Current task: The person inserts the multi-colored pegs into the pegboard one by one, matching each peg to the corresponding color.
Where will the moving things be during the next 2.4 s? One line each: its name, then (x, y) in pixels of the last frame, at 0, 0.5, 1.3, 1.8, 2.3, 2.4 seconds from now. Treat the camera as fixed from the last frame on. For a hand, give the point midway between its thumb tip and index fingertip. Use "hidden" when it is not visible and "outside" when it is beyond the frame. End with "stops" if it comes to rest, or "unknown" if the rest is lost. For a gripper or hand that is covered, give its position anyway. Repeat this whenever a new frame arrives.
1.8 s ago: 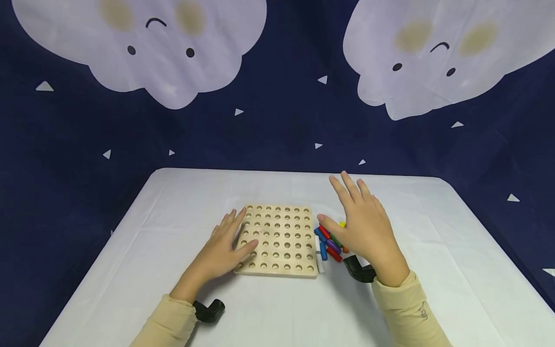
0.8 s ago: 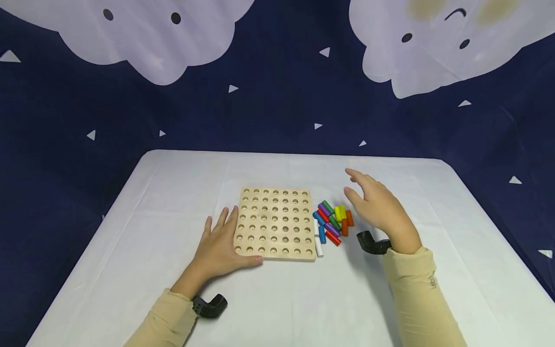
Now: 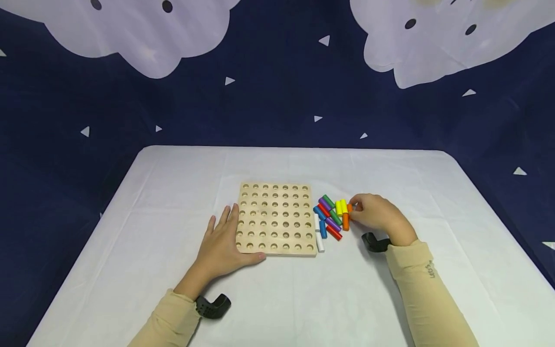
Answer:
orange peg: (350, 209) (349, 202) (317, 180) (295, 180) stops
right hand: (352, 210) (351, 206) (316, 183) (294, 183) stops

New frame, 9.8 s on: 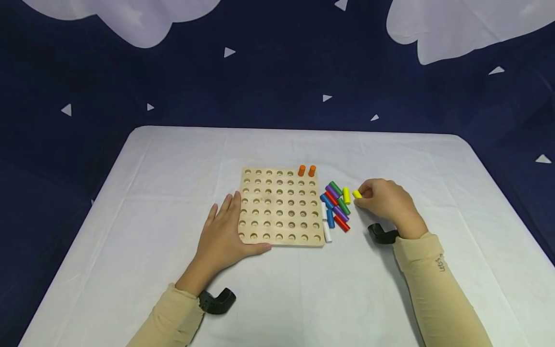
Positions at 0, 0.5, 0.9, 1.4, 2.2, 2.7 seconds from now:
yellow peg: (357, 195) (359, 193) (358, 187) (353, 182) (333, 179) (315, 177)
right hand: (359, 199) (361, 197) (359, 190) (354, 187) (334, 182) (317, 180)

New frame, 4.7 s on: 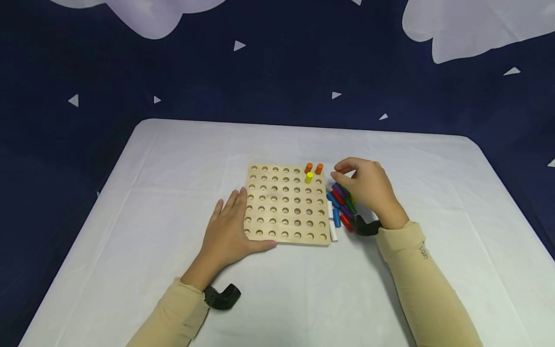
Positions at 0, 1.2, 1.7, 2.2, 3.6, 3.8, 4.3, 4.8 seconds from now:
yellow peg: (354, 200) (355, 193) (355, 194) (358, 189) (329, 173) (324, 174) (322, 178) (321, 179)
right hand: (334, 174) (356, 198) (357, 199) (358, 192) (329, 176) (323, 177) (321, 181) (348, 180)

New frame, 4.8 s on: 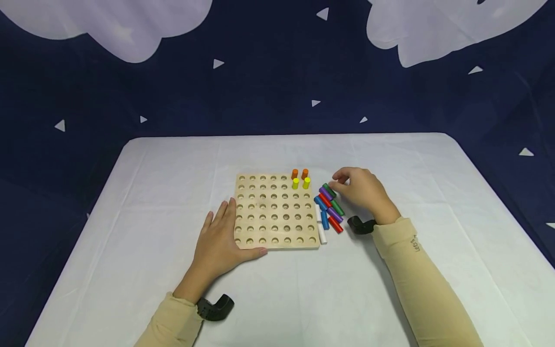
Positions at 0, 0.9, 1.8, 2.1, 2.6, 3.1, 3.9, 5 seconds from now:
green peg: (330, 190) (338, 192) (338, 174) (327, 174) (307, 182) (299, 187) (296, 192) (296, 193)
right hand: (332, 182) (338, 195) (338, 179) (328, 179) (306, 186) (299, 192) (296, 197) (336, 194)

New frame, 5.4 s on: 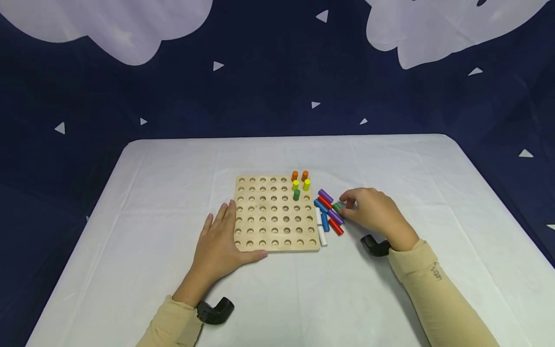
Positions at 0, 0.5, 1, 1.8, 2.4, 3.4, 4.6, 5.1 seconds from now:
green peg: (337, 207) (341, 209) (340, 199) (311, 193) stops
purple peg: (336, 217) (336, 217) (336, 217) hidden hidden (334, 215) (336, 205) (314, 202)
right hand: (342, 209) (343, 214) (343, 203) (312, 197) (307, 198) (339, 214) (337, 210) (313, 208)

